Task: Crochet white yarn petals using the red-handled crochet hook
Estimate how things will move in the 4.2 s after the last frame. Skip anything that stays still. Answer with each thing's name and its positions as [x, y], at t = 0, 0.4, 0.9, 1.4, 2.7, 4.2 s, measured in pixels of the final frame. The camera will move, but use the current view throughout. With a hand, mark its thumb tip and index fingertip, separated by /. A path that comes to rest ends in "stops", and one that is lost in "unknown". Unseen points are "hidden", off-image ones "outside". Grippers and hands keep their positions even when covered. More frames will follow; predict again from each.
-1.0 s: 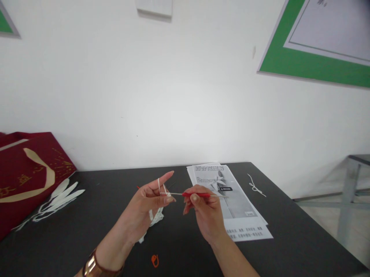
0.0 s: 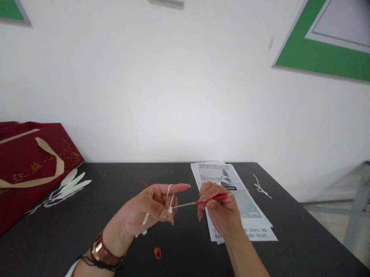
red-handled crochet hook: [213, 199] [211, 197] [212, 201] [204, 193] [197, 193] [198, 188]
white yarn crochet piece: [168, 212] [168, 213] [167, 217] [171, 208] [184, 206] [187, 198]
left hand: [167, 217]/[187, 187] [169, 220]/[185, 190] [166, 224]/[187, 195] [177, 212]/[184, 194] [179, 208]/[180, 203] [185, 198]/[181, 173]
right hand: [208, 201]/[205, 200] [206, 198]/[202, 199] [208, 204]/[205, 204] [203, 188]/[199, 192] [197, 184]/[197, 192] [199, 181]/[195, 185]

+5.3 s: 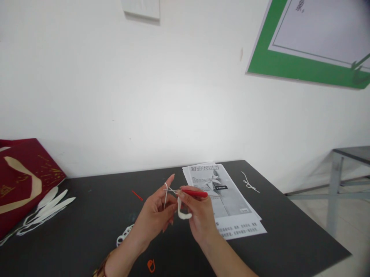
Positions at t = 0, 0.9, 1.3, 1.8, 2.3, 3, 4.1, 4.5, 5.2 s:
red-handled crochet hook: [194, 193] [193, 194] [189, 192] [188, 191] [192, 189] [194, 190] [202, 192] [204, 193] [206, 200]
white yarn crochet piece: [180, 211] [175, 198] [174, 202] [172, 203] [171, 201] [170, 207] stops
left hand: [182, 202]/[172, 175] [178, 195]/[167, 172] [177, 197]/[163, 170] [174, 200]/[162, 168] [175, 199]/[161, 169] [174, 205]/[166, 172] [174, 209]/[168, 172] [175, 210]/[169, 173] [174, 206]/[169, 172]
right hand: [179, 193]/[183, 187] [182, 190]/[181, 189] [191, 184]/[183, 190] [189, 183]/[186, 188] [191, 183]/[188, 188] [194, 182]/[192, 189] [202, 185]/[199, 194] [204, 186]/[200, 195] [200, 198]/[194, 203]

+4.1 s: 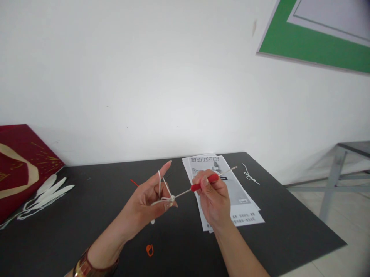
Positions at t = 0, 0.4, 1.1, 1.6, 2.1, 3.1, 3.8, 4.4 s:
red-handled crochet hook: [204, 182] [206, 183] [208, 191] [198, 199] [196, 182] [189, 181] [190, 180] [197, 181]
white yarn crochet piece: [169, 200] [169, 201] [168, 198] [165, 199] [161, 192] [152, 199] [149, 197] [167, 190]
left hand: [173, 199]/[167, 161] [174, 200]/[169, 162] [174, 196]/[168, 162] [175, 193]/[168, 162] [170, 183]/[154, 159] [166, 189]/[143, 160] [163, 186]/[141, 157] [164, 187]/[150, 160]
right hand: [205, 175]/[200, 184] [206, 177]/[201, 186] [201, 189]/[195, 194] [186, 197]/[182, 197] [193, 180]/[191, 182] [190, 176]/[188, 180] [191, 176]/[188, 180] [194, 178]/[192, 180]

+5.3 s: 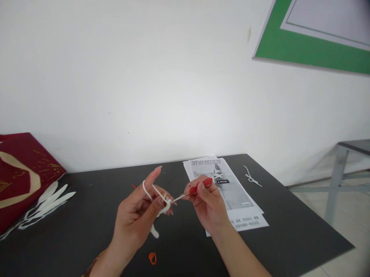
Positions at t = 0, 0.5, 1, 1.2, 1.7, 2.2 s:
red-handled crochet hook: [199, 187] [203, 201] [200, 212] [199, 223] [202, 223] [203, 204]
white yarn crochet piece: [161, 212] [162, 211] [165, 213] [165, 209] [167, 200] [171, 203]
left hand: [164, 195]/[157, 168] [162, 188]/[152, 171] [165, 191]/[154, 173] [162, 194]/[151, 173] [160, 201]/[160, 181] [173, 191]/[162, 165]
right hand: [199, 181]/[196, 186] [189, 201]/[187, 198] [176, 210]/[169, 202] [174, 215]/[167, 204] [179, 212]/[175, 201] [186, 196]/[183, 189]

